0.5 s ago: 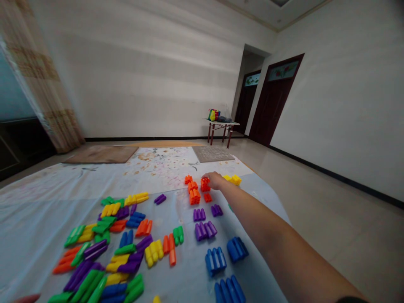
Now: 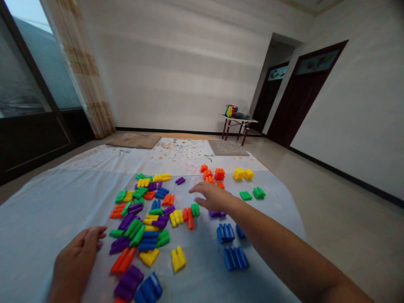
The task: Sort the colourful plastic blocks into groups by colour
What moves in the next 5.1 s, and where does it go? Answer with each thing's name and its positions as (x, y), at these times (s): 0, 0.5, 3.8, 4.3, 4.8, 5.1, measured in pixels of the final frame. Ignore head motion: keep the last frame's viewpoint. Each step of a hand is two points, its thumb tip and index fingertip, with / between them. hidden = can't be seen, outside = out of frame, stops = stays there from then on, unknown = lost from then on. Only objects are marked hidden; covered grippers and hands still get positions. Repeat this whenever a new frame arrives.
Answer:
yellow three-tube block: (177, 218) (177, 218) (260, 177) (252, 181) stops
right hand: (197, 199)/(189, 192) (182, 231)/(180, 219) (261, 182)/(261, 178) (252, 181)/(253, 178) (249, 182)/(244, 181) (209, 231)/(204, 220)

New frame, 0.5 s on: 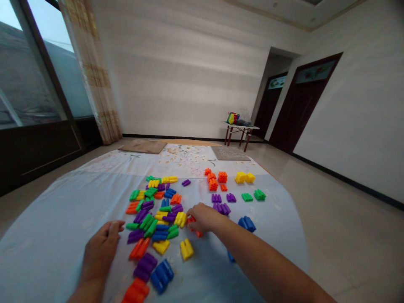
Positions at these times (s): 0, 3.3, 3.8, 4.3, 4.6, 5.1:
yellow three-tube block: (181, 220) (259, 180) (252, 184) stops
yellow two-tube block: (187, 249) (187, 249) (187, 249) (187, 249) (187, 249) (188, 232)
right hand: (188, 226)/(186, 216) (261, 185)/(261, 181) (253, 184)/(254, 181) (248, 183)/(244, 182) (214, 223)/(209, 214) (187, 242)/(183, 231)

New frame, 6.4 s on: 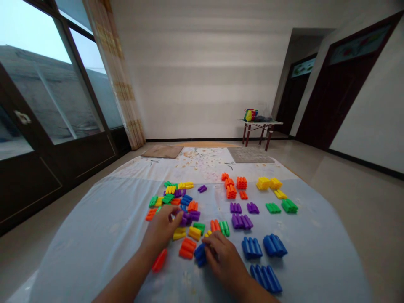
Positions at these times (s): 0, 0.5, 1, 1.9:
purple three-tube block: (184, 219) (186, 234) stops
yellow three-tube block: (189, 185) (189, 185) (193, 187) (195, 198)
left hand: (181, 213)/(181, 212) (179, 185)/(174, 181) (193, 200)/(192, 193) (196, 202)/(199, 200)
right hand: (208, 249)/(200, 245) (206, 247)/(199, 247) (203, 250)/(196, 250) (200, 252)/(196, 248)

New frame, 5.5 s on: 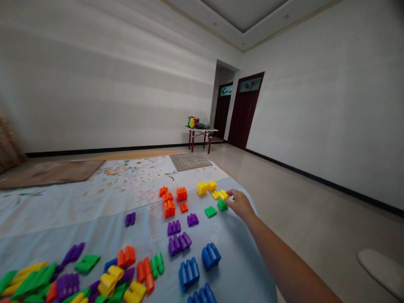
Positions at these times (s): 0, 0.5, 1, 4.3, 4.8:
green two-tube block: (157, 265) (157, 265) (157, 265) (215, 223) (215, 224)
right hand: (228, 201)/(226, 196) (221, 196)/(219, 192) (197, 201)/(192, 199) (216, 221)/(212, 216) (218, 227)/(217, 225)

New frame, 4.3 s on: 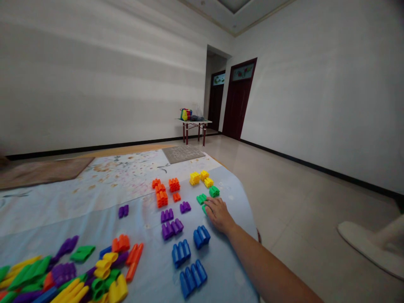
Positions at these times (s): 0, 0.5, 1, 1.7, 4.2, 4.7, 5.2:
right hand: (207, 207)/(203, 203) (209, 212)/(208, 211) (213, 210)/(212, 206) (218, 201)/(218, 202) (218, 214)/(216, 215) (219, 219)/(217, 218) (219, 222)/(217, 221)

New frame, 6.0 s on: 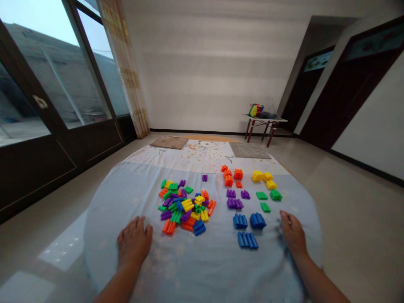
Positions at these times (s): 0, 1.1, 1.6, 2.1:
right hand: (283, 216)/(280, 213) (198, 216)/(196, 212) (192, 224)/(191, 220) (198, 233)/(195, 232)

